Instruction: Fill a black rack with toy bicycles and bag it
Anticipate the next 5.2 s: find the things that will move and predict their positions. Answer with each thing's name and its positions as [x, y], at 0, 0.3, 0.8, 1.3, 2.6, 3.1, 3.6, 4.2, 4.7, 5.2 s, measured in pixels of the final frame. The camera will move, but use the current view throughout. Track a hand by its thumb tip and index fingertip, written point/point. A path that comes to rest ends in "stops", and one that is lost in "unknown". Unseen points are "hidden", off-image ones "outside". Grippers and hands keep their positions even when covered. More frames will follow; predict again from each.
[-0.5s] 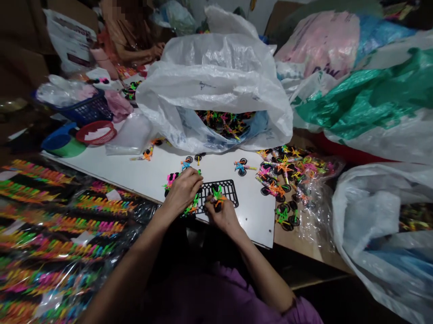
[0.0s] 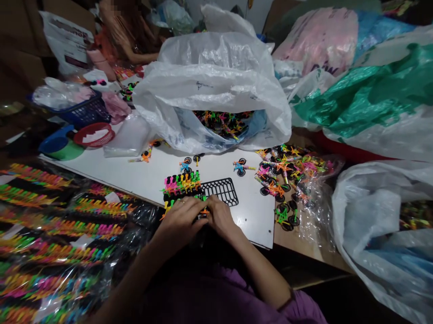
green toy bicycle: [204, 205] [203, 199] [201, 199] [196, 199] stops
blue toy bicycle: [240, 167] [240, 167] [240, 167] [240, 168] [213, 179] [203, 178] [201, 174] stops
yellow and green toy bicycle: hidden hidden hidden hidden hidden hidden [233, 151] [229, 172] [216, 190] [205, 196]
left hand: [205, 217]/[208, 203] [205, 209]/[208, 206] [199, 213]/[204, 207] [198, 213]/[203, 206] [194, 183]/[193, 178] [201, 188]/[204, 182] [201, 189]/[204, 188] [203, 184]/[202, 183] [202, 178]/[202, 178] [198, 211]/[202, 204]
right hand: [209, 210]/[204, 210] [207, 209]/[205, 208] [202, 210]/[203, 209] [248, 169]/[244, 167] [208, 186]/[208, 185] [205, 189]/[203, 187] [227, 153]/[226, 151] [235, 178]/[237, 179] [213, 195]/[212, 194] [206, 206]/[202, 205]

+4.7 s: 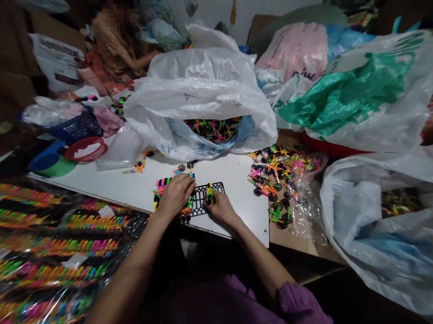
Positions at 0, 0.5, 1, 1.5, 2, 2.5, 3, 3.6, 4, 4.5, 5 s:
yellow and green toy bicycle: [210, 193] [198, 199] [192, 198] [198, 202] stops
orange and green toy bicycle: hidden hidden hidden hidden [250, 151] [224, 172] [206, 183] [203, 177] [206, 176] [201, 173] [201, 173]
left hand: [196, 183]/[196, 183] [193, 214]/[197, 207] [201, 211]/[202, 208] [189, 219]/[200, 214] [184, 221]/[196, 214] [198, 190]/[199, 188] [203, 192]/[202, 184] [204, 194]/[205, 187] [205, 193]/[205, 188] [204, 194]/[206, 190] [201, 191]/[203, 188]
right hand: [208, 198]/[207, 198] [202, 210]/[198, 209] [202, 211]/[199, 211] [239, 176]/[235, 172] [244, 169]/[239, 166] [227, 179]/[229, 177] [207, 195]/[203, 190] [203, 196]/[200, 191] [203, 196]/[200, 193] [259, 155]/[259, 156] [229, 180]/[231, 181]

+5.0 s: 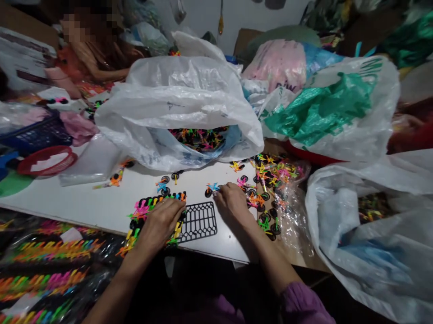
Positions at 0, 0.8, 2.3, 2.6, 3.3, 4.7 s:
black plastic rack: [176, 223] [170, 216] [178, 217] [177, 218] [175, 222] [181, 223]
light blue toy bicycle: [214, 189] [193, 201] [188, 222] stops
yellow toy bicycle: [236, 167] [236, 167] [240, 166] [221, 173] [192, 192] [195, 200]
left hand: [187, 210]/[188, 206] [184, 213]/[180, 203] [178, 240]/[188, 229] unknown
right hand: [217, 195]/[220, 194] [197, 211]/[195, 206] [235, 180]/[230, 175] [228, 175]/[227, 173] [200, 202]/[197, 196] [203, 207]/[199, 203]

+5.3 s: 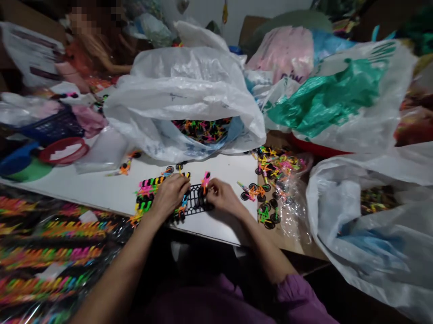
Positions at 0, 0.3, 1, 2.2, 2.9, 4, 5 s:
pink toy bicycle: [206, 183] [193, 199] [188, 199] stops
orange and pink toy bicycle: [251, 193] [251, 193] [251, 193] [204, 187] [194, 181] [192, 177] [192, 177]
orange toy bicycle: [260, 191] [260, 191] [260, 191] [260, 191] [260, 191] [199, 196] [230, 183]
left hand: [189, 184]/[190, 185] [184, 213]/[189, 205] [191, 220]/[195, 214] [187, 188]/[189, 184] [197, 192]/[197, 187] [188, 191]/[191, 187] [187, 209]/[194, 203]
right hand: [211, 192]/[209, 191] [196, 209]/[194, 208] [213, 201]/[210, 196] [198, 192]/[203, 191] [196, 194]/[194, 191] [204, 205]/[201, 201] [223, 194]/[226, 195]

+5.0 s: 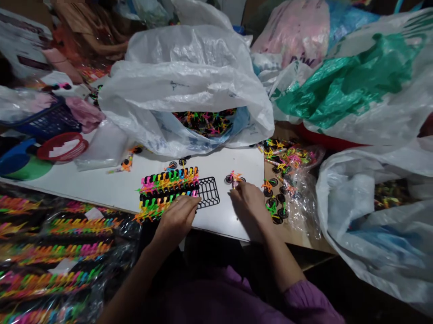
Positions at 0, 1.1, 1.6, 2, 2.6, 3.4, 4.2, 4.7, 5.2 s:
orange toy bicycle: [234, 178] [234, 178] [234, 178] [234, 178] [234, 178] [213, 191] [203, 191] [201, 202] [201, 202]
yellow toy bicycle: hidden hidden hidden hidden hidden hidden hidden [275, 144] [251, 157]
left hand: [195, 206]/[202, 200] [193, 207]/[201, 202] [191, 208]/[200, 202] [191, 208]/[199, 202] [193, 209]/[199, 203] [203, 200]/[209, 194] [207, 198]/[207, 198] unknown
right hand: [230, 189]/[233, 190] [197, 201]/[200, 202] [196, 198]/[197, 199] [198, 201]/[195, 202] [205, 196]/[203, 197] [206, 197]/[206, 195] [205, 200]/[201, 199] [271, 160]/[265, 157] [262, 161]/[259, 162]

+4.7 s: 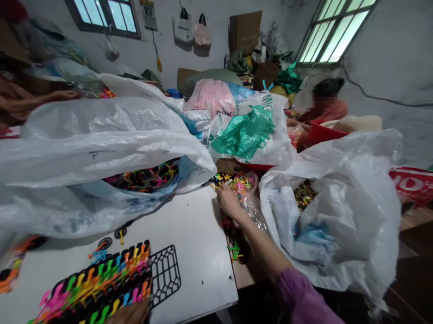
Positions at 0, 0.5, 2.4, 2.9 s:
black plastic rack: [112, 298] [114, 303] [127, 275] [117, 299]
yellow toy bicycle: [218, 183] [200, 203] [152, 244] [152, 244]
green toy bicycle: hidden hidden [205, 193] [208, 212]
right hand: [220, 198]/[216, 195] [212, 202]/[211, 203] [202, 193]/[203, 186] [218, 210]/[216, 211]

